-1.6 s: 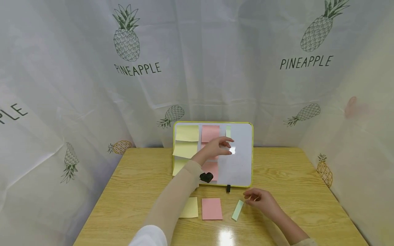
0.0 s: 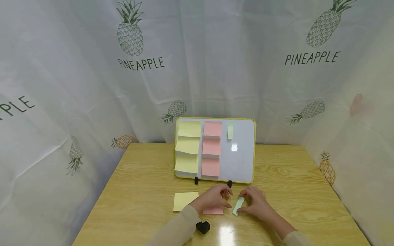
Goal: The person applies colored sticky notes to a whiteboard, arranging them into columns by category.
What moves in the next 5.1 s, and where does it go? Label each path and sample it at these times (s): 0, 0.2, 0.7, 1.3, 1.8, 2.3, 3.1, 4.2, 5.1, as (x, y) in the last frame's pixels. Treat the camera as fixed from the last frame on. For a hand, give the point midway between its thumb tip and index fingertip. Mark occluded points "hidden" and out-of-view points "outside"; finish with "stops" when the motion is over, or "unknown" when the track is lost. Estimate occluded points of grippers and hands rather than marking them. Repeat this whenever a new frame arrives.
narrow green sticky note: (238, 206) (238, 206) (238, 206) (239, 205) (241, 203) (243, 200) (244, 195) (246, 191) (248, 184)
left hand: (234, 205) (234, 207) (234, 209) (237, 210) (240, 211) stops
right hand: (240, 208) (239, 210) (238, 210) (240, 207) (242, 203) (245, 200) (246, 198) (249, 190) (253, 184)

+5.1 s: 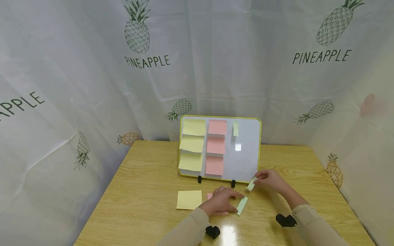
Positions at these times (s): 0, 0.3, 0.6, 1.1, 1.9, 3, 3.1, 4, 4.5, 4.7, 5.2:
narrow green sticky note: (252, 184) (253, 178) (251, 175) (246, 165) (237, 151) (234, 147) stops
left hand: (244, 208) (245, 208) (244, 209) (244, 209) (236, 166) (232, 146) (233, 146) (233, 144) (236, 144) stops
right hand: (257, 184) (259, 177) (257, 174) (253, 169) (242, 155) (237, 153) (237, 153) (237, 155) (242, 169) (242, 179) (242, 192)

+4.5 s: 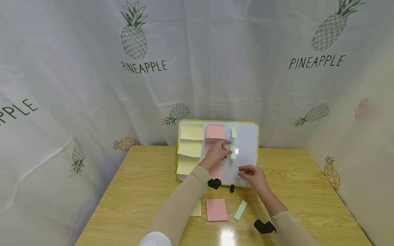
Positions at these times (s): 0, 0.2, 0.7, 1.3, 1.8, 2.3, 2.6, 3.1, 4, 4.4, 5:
left hand: (234, 149) (234, 150) (236, 150) (236, 155) (237, 168) (237, 188) (237, 200) (234, 214) (234, 220) (236, 219) (239, 218)
right hand: (241, 173) (241, 183) (242, 197) (243, 200) (245, 202) (246, 203) (246, 209) (244, 216) (241, 216) (242, 216) (244, 213)

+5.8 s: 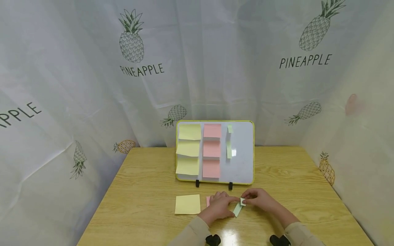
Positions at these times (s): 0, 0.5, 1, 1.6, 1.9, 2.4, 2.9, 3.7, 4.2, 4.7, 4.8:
narrow green sticky note: (243, 202) (242, 196) (241, 193) (242, 191) (243, 192) (245, 190) (248, 185) (245, 178) (237, 176) (232, 170) (231, 170)
left hand: (241, 212) (242, 212) (241, 211) (241, 211) (241, 211) (241, 211) (241, 211) (235, 197) (227, 180) (223, 173) (223, 172)
right hand: (245, 203) (247, 199) (243, 193) (244, 190) (246, 189) (249, 187) (252, 184) (248, 177) (243, 176) (235, 176) (234, 176)

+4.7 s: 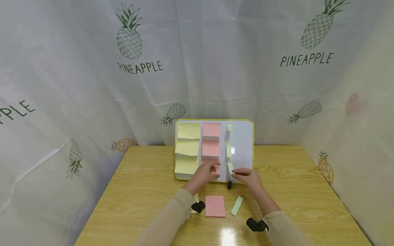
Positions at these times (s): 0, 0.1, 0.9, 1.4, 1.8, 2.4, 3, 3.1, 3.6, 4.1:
left hand: (222, 172) (222, 171) (227, 170) (228, 171) (228, 169) (228, 168) (229, 167) (230, 167) (232, 167) (234, 172)
right hand: (234, 175) (233, 175) (233, 175) (232, 176) (232, 176) (231, 177) (239, 182) (241, 185) (248, 199) (251, 199)

